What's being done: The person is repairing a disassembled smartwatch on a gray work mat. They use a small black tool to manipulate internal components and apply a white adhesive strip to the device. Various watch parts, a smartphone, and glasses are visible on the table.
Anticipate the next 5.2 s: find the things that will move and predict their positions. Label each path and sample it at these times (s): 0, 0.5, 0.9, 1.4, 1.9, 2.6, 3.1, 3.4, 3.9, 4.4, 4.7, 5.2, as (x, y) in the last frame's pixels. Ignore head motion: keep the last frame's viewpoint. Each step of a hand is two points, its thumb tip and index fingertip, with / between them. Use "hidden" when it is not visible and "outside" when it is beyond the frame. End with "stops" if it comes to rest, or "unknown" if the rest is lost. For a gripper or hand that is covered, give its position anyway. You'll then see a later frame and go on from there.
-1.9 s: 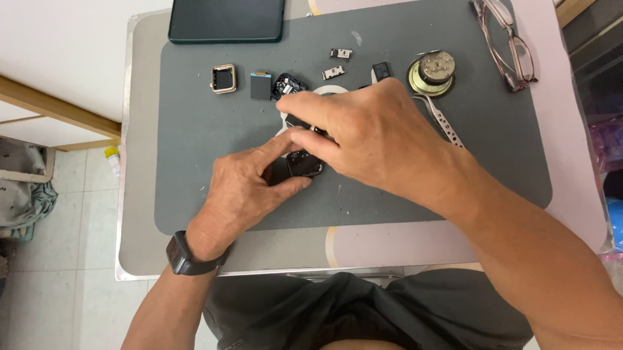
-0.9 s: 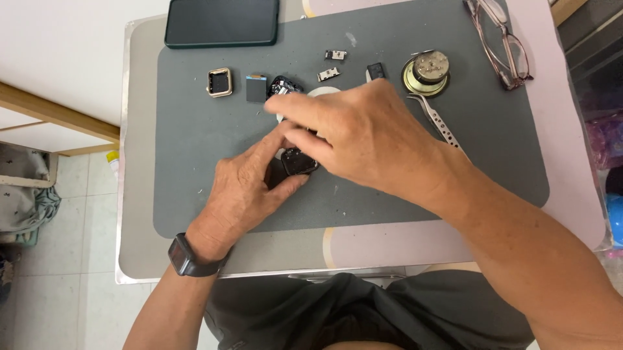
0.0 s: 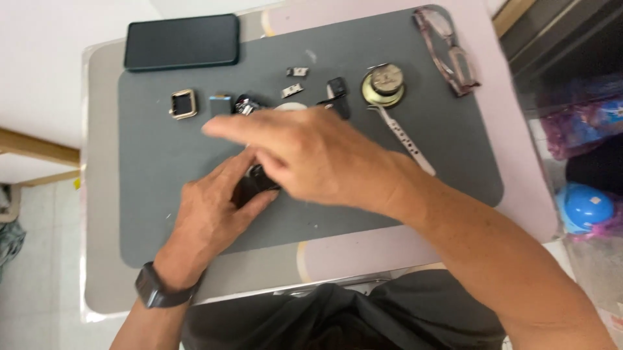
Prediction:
right hand: (263, 142)/(217, 130) (268, 147)/(217, 137) (263, 147)/(213, 132) (256, 136)/(239, 133) (262, 135)/(231, 123) (259, 130)/(234, 124) (278, 139)/(224, 123) (260, 139)/(234, 118) (272, 135)/(239, 116) (271, 139)/(232, 133) (269, 138)/(230, 130) (260, 146)/(213, 133)

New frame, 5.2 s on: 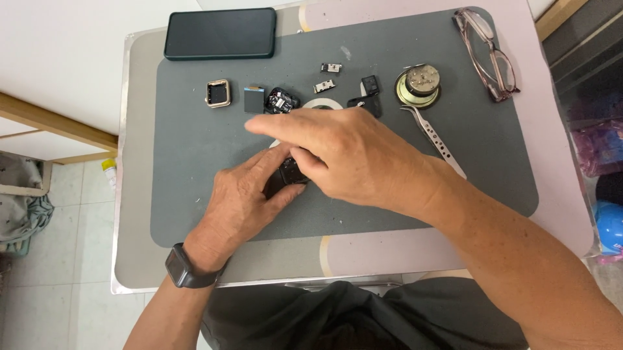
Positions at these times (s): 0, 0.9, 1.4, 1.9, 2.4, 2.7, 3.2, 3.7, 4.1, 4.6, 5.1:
left hand: (298, 186)/(294, 142) (298, 186)/(290, 149) (298, 185)/(294, 138) (297, 185)/(291, 139) (297, 185)/(291, 139) (298, 186)/(288, 158) (297, 186)/(284, 164) (297, 186)/(285, 162) (298, 185)/(284, 165) (297, 185)/(293, 140) (297, 185)/(289, 135)
right hand: (297, 139)/(255, 122) (299, 124)/(279, 121) (301, 132)/(257, 115) (296, 135)/(259, 114) (295, 125)/(277, 122) (298, 137)/(261, 122) (299, 133)/(276, 129) (302, 122)/(288, 120) (303, 126)/(281, 117) (306, 134)/(257, 113) (300, 139)/(255, 127)

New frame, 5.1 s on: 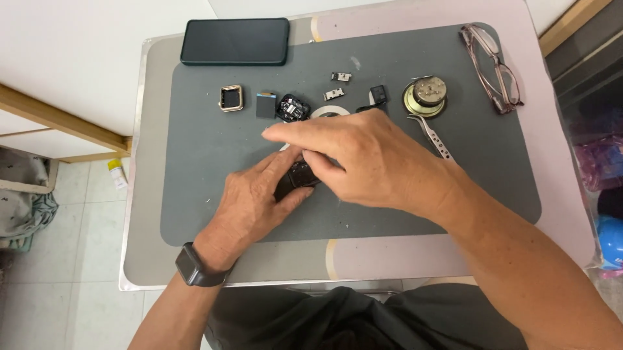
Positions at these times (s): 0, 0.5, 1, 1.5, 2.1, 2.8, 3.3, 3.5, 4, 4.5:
right hand: (313, 145)/(272, 132) (305, 134)/(296, 137) (309, 130)/(286, 117) (320, 146)/(272, 124) (309, 132)/(296, 127) (308, 135)/(295, 123) (316, 133)/(285, 116) (310, 131)/(295, 123) (312, 144)/(276, 137) (308, 133)/(287, 121)

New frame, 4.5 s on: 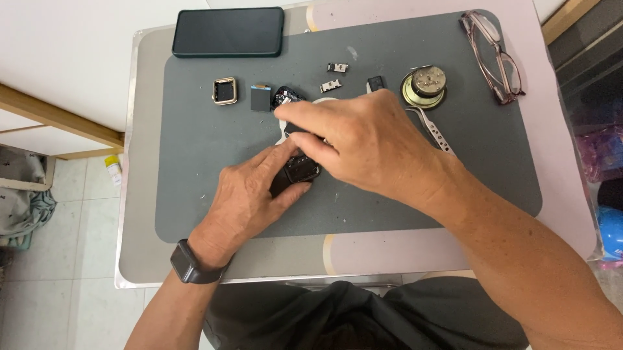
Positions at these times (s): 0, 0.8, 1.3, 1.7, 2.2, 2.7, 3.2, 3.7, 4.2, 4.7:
right hand: (301, 126)/(279, 114) (308, 128)/(277, 112) (309, 137)/(269, 123) (306, 135)/(269, 122) (306, 124)/(282, 119) (319, 134)/(270, 113) (317, 141)/(270, 128) (307, 138)/(267, 127) (303, 126)/(293, 118) (320, 130)/(266, 99)

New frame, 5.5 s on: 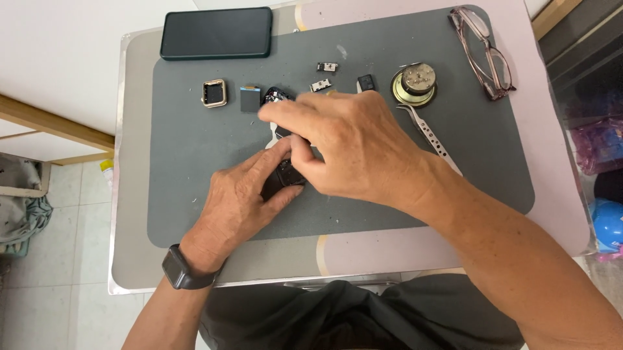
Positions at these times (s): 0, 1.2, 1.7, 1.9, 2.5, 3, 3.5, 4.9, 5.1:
small black screwdriver with yellow cap: (302, 139) (306, 141) (305, 139) (305, 138) (307, 141) (313, 129) (303, 143) (305, 138) (312, 135)
right hand: (311, 130)/(275, 123) (307, 141)/(257, 123) (292, 132)/(277, 134) (307, 136)/(259, 119) (294, 130)/(277, 131) (297, 125)/(273, 109) (303, 142)/(255, 122) (305, 140)/(254, 118) (296, 127)/(273, 121)

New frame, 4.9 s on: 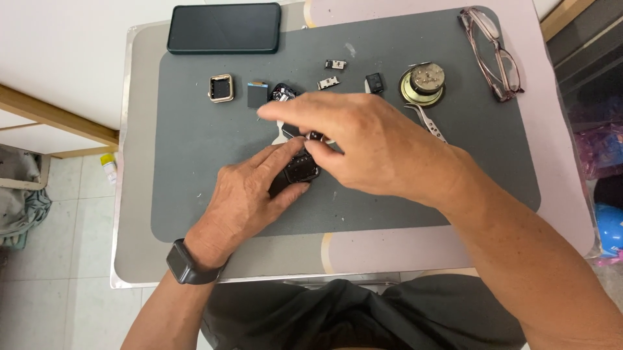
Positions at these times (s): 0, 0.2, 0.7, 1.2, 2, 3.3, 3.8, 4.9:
right hand: (315, 137)/(265, 114) (306, 123)/(284, 117) (319, 135)/(268, 113) (315, 133)/(288, 124) (310, 125)/(280, 112) (309, 124)/(284, 121) (299, 128)/(294, 125) (304, 128)/(267, 104)

